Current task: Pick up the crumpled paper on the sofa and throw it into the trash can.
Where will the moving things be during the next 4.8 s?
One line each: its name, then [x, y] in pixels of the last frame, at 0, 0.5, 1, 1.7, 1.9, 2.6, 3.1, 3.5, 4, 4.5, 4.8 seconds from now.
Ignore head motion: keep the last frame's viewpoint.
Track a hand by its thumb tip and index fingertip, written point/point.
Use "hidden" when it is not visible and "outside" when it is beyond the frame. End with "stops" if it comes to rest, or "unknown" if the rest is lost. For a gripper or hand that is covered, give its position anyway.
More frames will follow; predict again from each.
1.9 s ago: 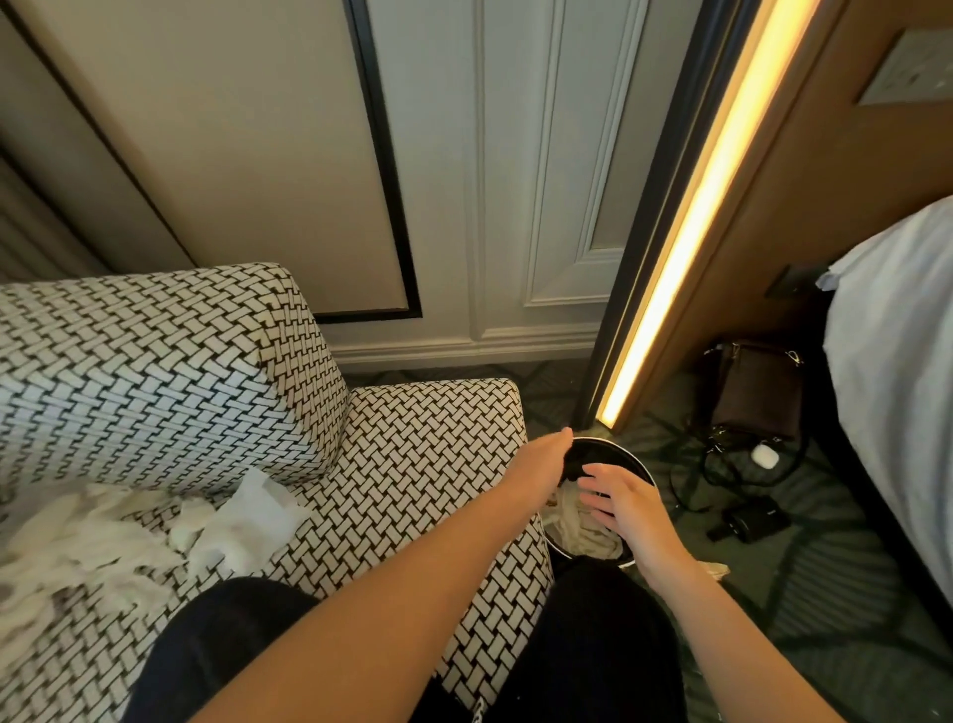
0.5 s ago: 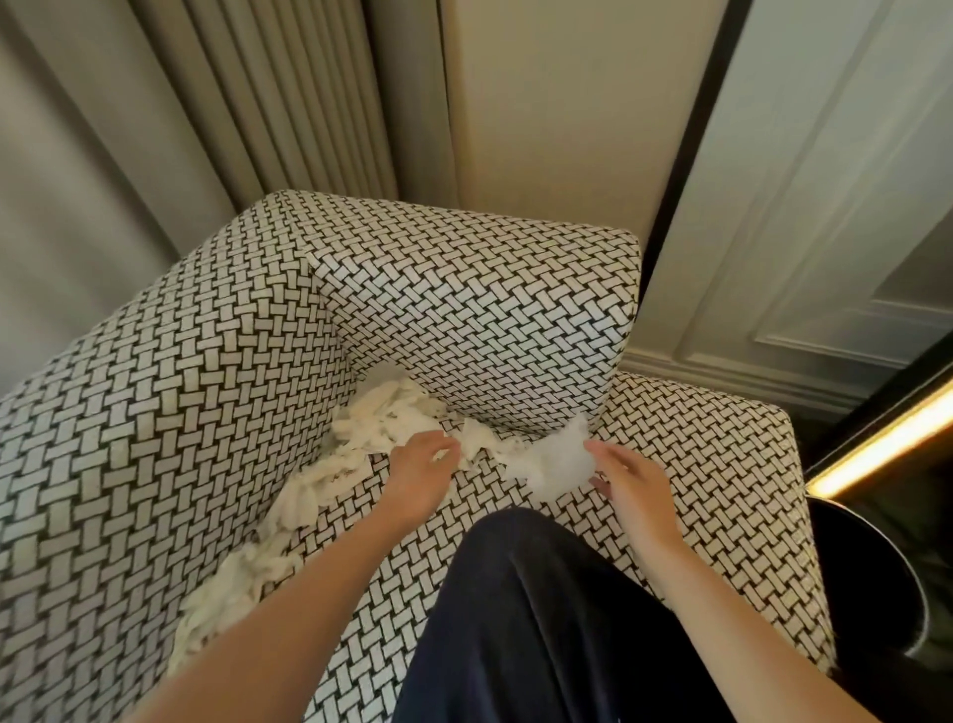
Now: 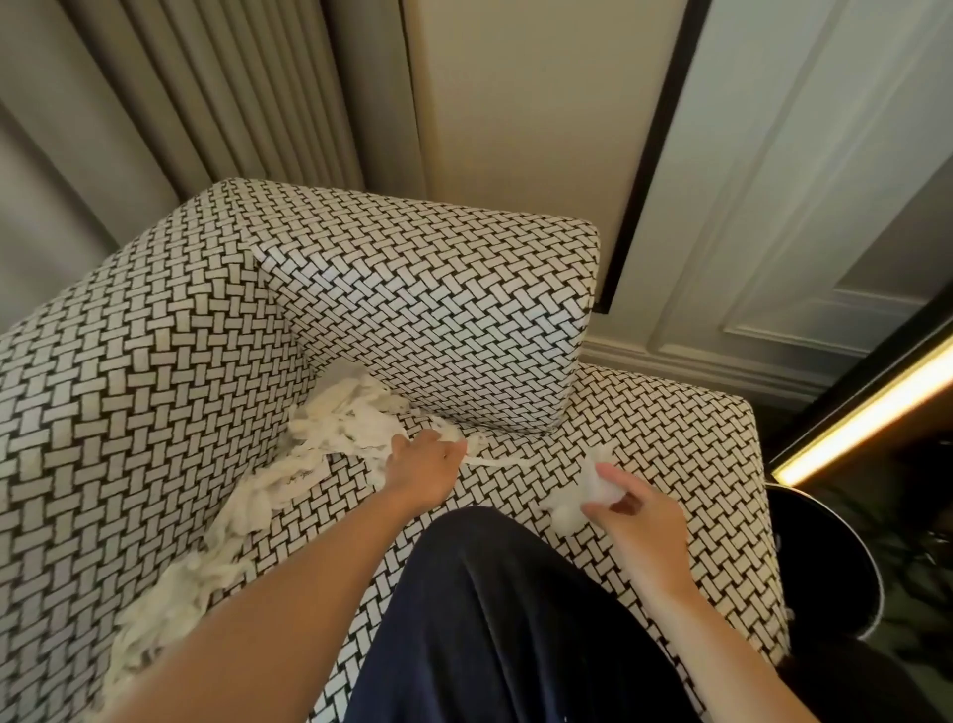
crumpled white tissue: [585, 492] [576, 527] [582, 525] [826, 548] [860, 539] hidden hidden hidden hidden hidden hidden
crumpled white tissue: [459, 443] [479, 450] [474, 452] [661, 481] [690, 499] [671, 539] [660, 534] [649, 521] [686, 484] [852, 511] hidden
torn white tissue strip: hidden hidden hidden hidden hidden [697, 603] [700, 607] [761, 539] [843, 542] hidden hidden
left hand: [462, 436]/[457, 449] [480, 471]/[480, 425] [468, 455]/[473, 438] [661, 476]/[672, 467] [690, 499]/[692, 485] [675, 538]/[692, 521] [675, 548]/[682, 499] [666, 549]/[659, 489] [708, 499]/[680, 475] [870, 504]/[827, 490] [769, 503]/[748, 495]
right hand: [582, 506]/[590, 463] [577, 542]/[568, 495] [582, 526]/[578, 511] [827, 546]/[812, 545] [949, 543]/[904, 515] [692, 547]/[700, 505] [684, 553]/[679, 532] [764, 525]/[760, 514] [879, 565]/[826, 554] [942, 603]/[873, 574] [906, 563]/[854, 541]

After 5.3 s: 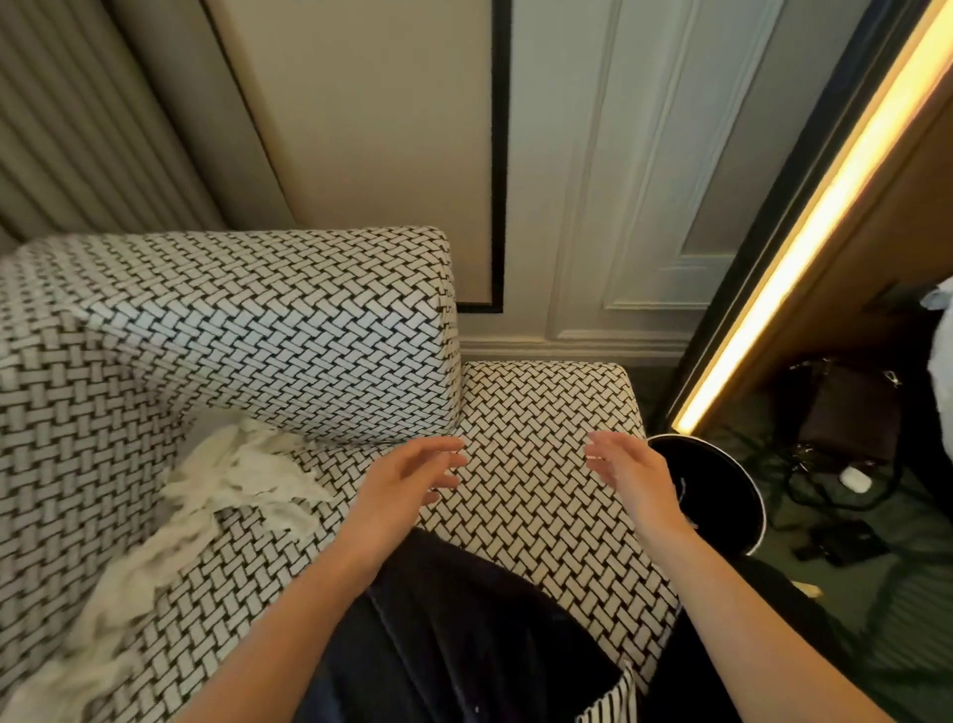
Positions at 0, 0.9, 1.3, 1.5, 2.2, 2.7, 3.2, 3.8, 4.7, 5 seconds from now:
crumpled white tissue: [276, 480] [276, 480] [276, 474] [286, 467] [331, 457] [329, 472] [423, 485] [651, 495] [713, 441] hidden
crumpled white tissue: [223, 455] [223, 455] [223, 455] [223, 455] [273, 477] [296, 493] [311, 426] [553, 443] [619, 450] [619, 451]
left hand: [445, 450]/[468, 443] [172, 593]/[194, 578] [196, 606]/[217, 591] [208, 588]/[221, 563] [264, 494]/[277, 489] [269, 493]/[281, 487] [285, 438]/[286, 425] [546, 447]/[541, 432] [616, 451]/[607, 434] [613, 453]/[610, 436]
right hand: [594, 435]/[586, 432] [246, 494]/[269, 510] [275, 462]/[289, 491] [279, 455]/[291, 463] [332, 455]/[315, 436] [336, 454]/[307, 446] [418, 474]/[409, 461] [660, 493]/[660, 468] [771, 457]/[721, 440] [761, 437]/[708, 426]

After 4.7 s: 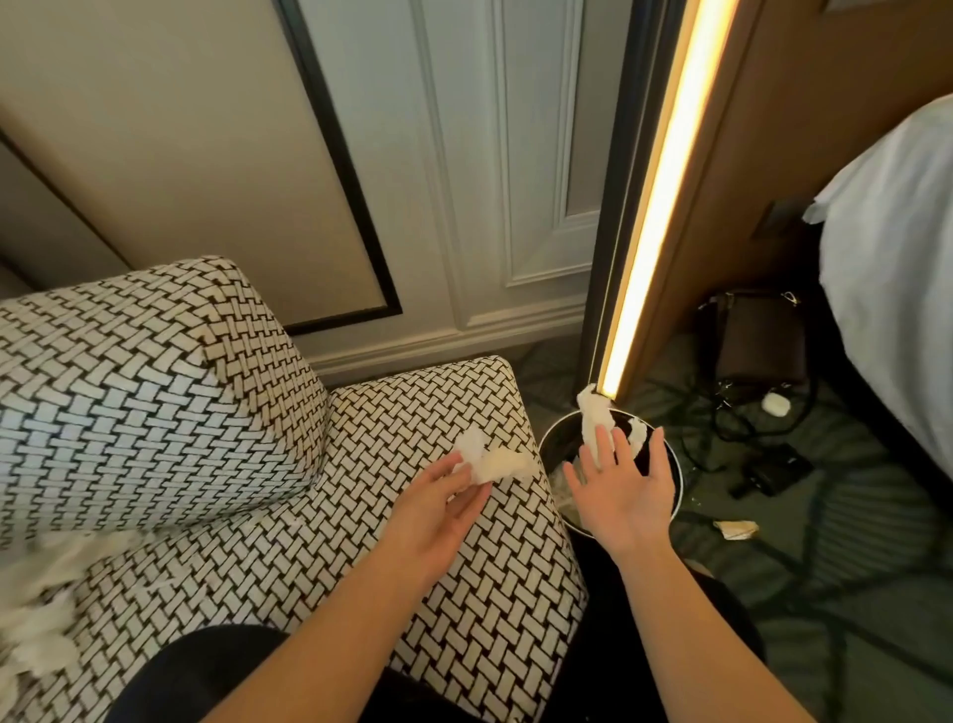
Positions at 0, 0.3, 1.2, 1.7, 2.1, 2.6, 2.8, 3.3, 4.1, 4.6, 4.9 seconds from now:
crumpled white tissue: [496, 461] [492, 465] [534, 480] [622, 478] [577, 458] hidden hidden hidden hidden hidden hidden
small white tissue scrap: hidden hidden [498, 422] [498, 422] [498, 422] [498, 422] [507, 423] [547, 458] hidden hidden hidden
left hand: [476, 473]/[473, 450] [470, 477]/[472, 455] [531, 526]/[534, 502] [492, 510]/[505, 485] [468, 510]/[484, 489] [450, 517]/[468, 500] [441, 521]/[459, 504] [433, 536]/[450, 518] [121, 585]/[140, 558] outside outside
right hand: [649, 435]/[605, 422] [622, 423]/[585, 412] [503, 499]/[476, 498] [581, 463]/[585, 470] [627, 436]/[589, 429] [485, 461]/[486, 423] [485, 450]/[491, 414] [562, 440]/[569, 414] [156, 596]/[154, 578] outside [31, 691]/outside

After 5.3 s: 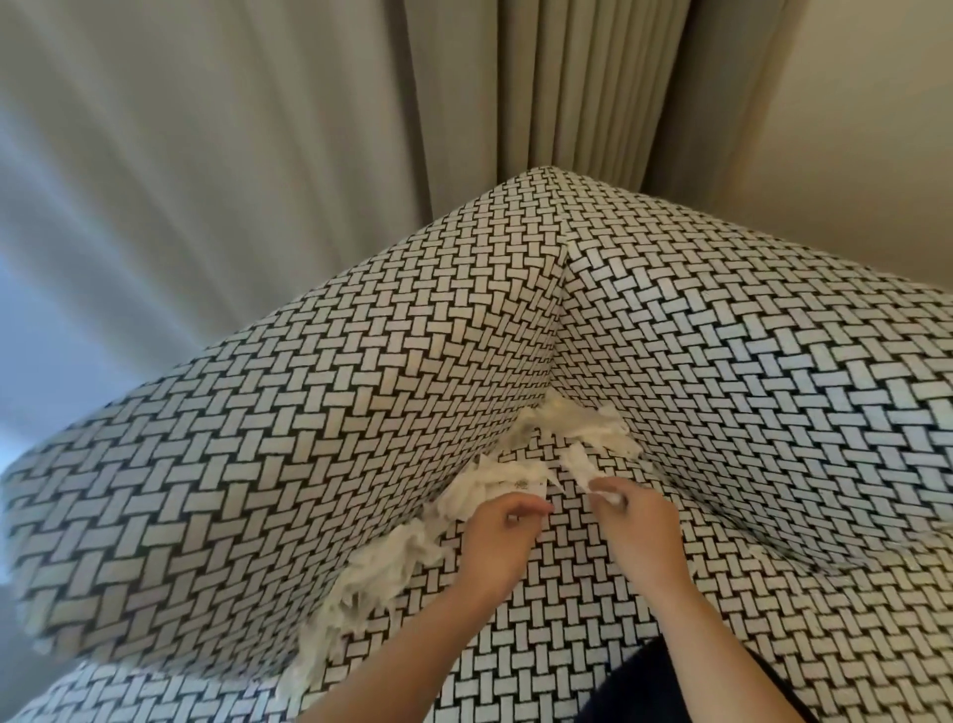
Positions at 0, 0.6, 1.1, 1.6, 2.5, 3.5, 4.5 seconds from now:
twisted white tissue: [585, 470] [646, 480] [680, 485] outside outside hidden hidden
thin translucent tissue sheet: [545, 416] [554, 422] [587, 437] [853, 509] outside hidden hidden
left hand: [536, 512]/[560, 503] [588, 471]/[575, 440] [604, 465]/[605, 445] [856, 520]/[866, 507] outside outside [589, 460]/[597, 459]
right hand: [592, 490]/[586, 474] [663, 505]/[664, 491] [694, 514]/[688, 494] outside outside outside [664, 492]/[653, 481]

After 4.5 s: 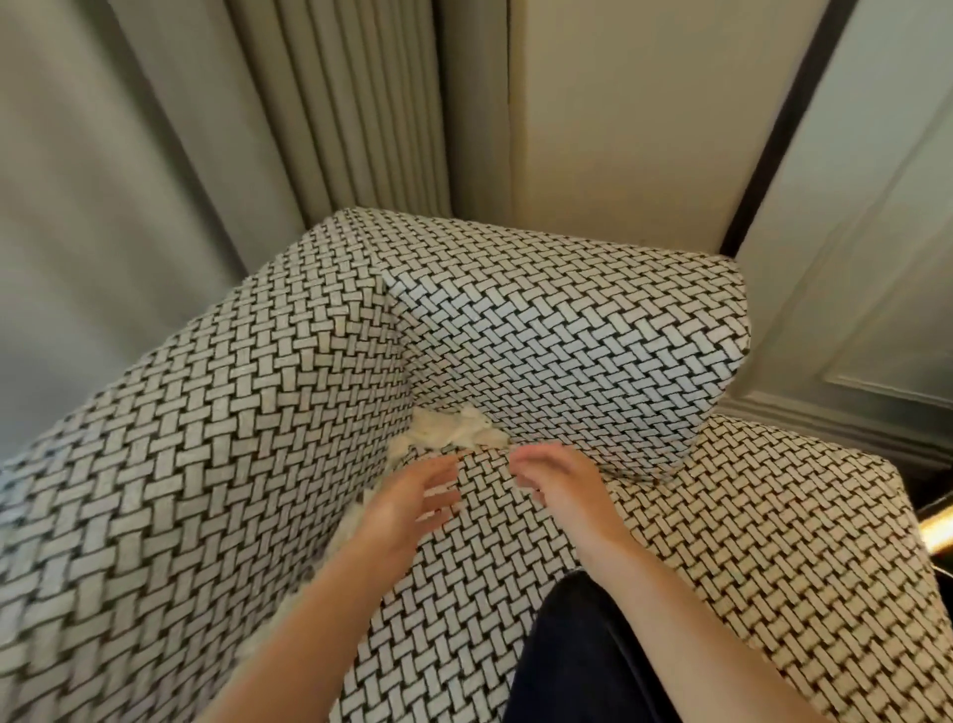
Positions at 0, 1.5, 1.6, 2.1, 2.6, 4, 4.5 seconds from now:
crumpled white tissue wad: [454, 429] [455, 430] [449, 428] [442, 425] [453, 436] [493, 480] [503, 497]
left hand: [448, 458]/[458, 456] [451, 439]/[428, 418] [448, 442]/[427, 418] [432, 436]/[429, 418] [435, 442]/[432, 417] [444, 491]/[445, 447] [500, 535]/[474, 479]
right hand: [513, 462]/[503, 456] [461, 465]/[474, 412] [456, 463]/[465, 409] [453, 450]/[443, 422] [434, 461]/[458, 417] [531, 481]/[520, 458] [506, 476]/[499, 478]

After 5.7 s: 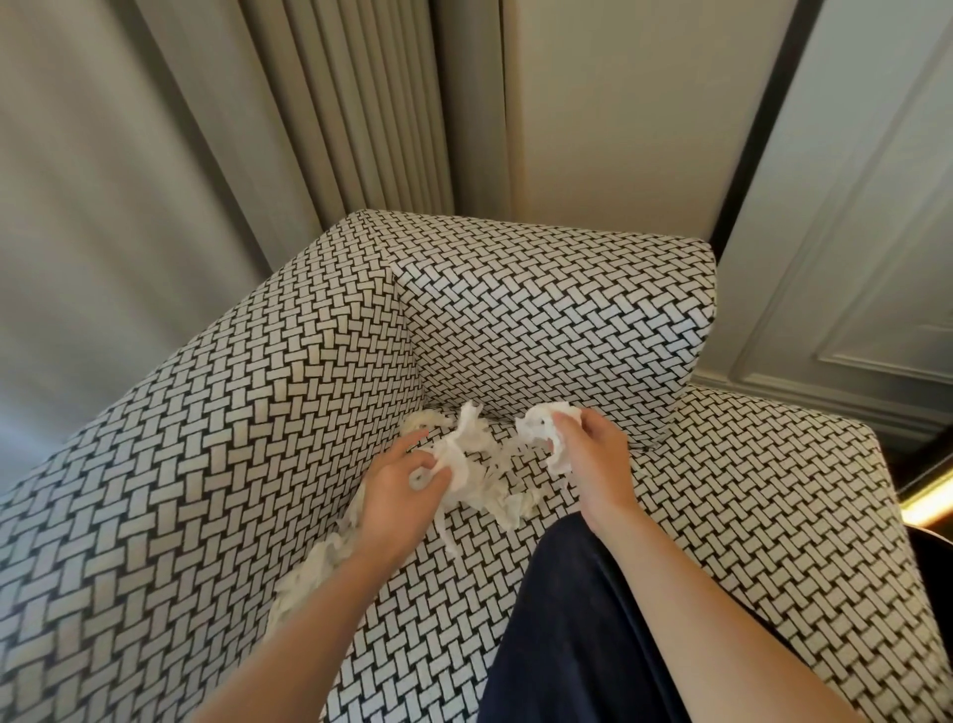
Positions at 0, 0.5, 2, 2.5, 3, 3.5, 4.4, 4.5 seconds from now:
crumpled white tissue wad: [546, 431] [599, 438] outside hidden hidden hidden hidden hidden
torn white tissue piece: [459, 447] [488, 413] hidden hidden hidden hidden hidden hidden
ragged white tissue clump: [503, 502] [503, 502] [503, 502] [503, 502] [503, 502] [503, 502] [481, 486] [479, 481]
left hand: [448, 467]/[449, 471] [475, 423]/[481, 436] outside outside [845, 481]/[863, 479] [589, 420]/[609, 415] [422, 491]/[436, 485] [422, 486]/[438, 479]
right hand: [552, 418]/[544, 426] [602, 428]/[598, 413] outside outside outside [716, 456]/[703, 451] [520, 512]/[518, 512] [513, 484]/[512, 501]

